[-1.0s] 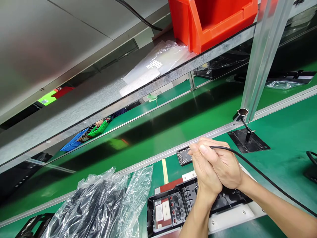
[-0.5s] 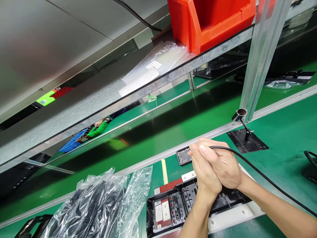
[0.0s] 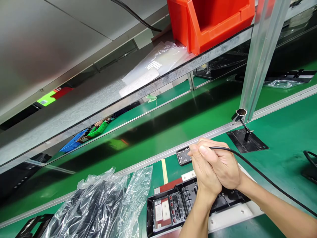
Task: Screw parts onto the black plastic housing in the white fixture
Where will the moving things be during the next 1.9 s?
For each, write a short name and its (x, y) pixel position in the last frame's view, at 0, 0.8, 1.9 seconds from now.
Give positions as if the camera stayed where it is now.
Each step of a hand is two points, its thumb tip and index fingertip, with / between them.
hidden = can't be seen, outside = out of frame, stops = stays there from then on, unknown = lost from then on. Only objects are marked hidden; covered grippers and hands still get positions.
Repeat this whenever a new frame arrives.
right hand: (200, 146)/(196, 162) (199, 146)/(192, 160) (201, 144)/(186, 145)

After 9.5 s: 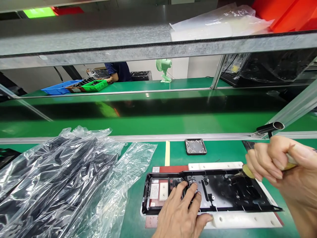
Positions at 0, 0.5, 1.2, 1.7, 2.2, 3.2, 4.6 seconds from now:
yellow corded electric screwdriver: hidden hidden (241, 191) (238, 191) (238, 191) (243, 191) (251, 195)
left hand: (209, 218)/(200, 194) (208, 217)/(200, 193) (209, 217)/(200, 192) (209, 216)/(200, 192) (210, 216)/(200, 192) (208, 217)/(201, 193) (163, 191)/(163, 180)

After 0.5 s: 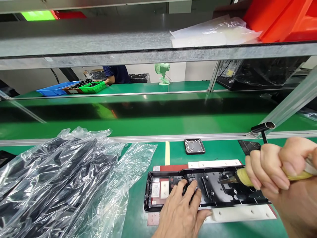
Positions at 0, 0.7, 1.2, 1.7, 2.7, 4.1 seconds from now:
yellow corded electric screwdriver: hidden (238, 180) (235, 181) (235, 181) (240, 180) (247, 184)
left hand: (208, 213)/(200, 190) (209, 212)/(200, 189) (209, 211)/(200, 189) (210, 211)/(200, 189) (208, 212)/(201, 190) (165, 187)/(165, 177)

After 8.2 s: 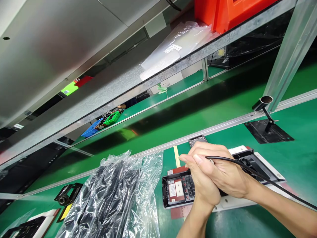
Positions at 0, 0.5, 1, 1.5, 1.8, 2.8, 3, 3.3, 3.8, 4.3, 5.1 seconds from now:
right hand: (194, 156)/(188, 170) (193, 154)/(187, 169) (193, 154)/(187, 169) (193, 155)/(189, 170) (192, 153)/(188, 169) (194, 155)/(191, 170) (195, 155)/(195, 171) (195, 154)/(195, 170) (195, 154)/(193, 168) (195, 152)/(192, 167) (197, 154)/(194, 169)

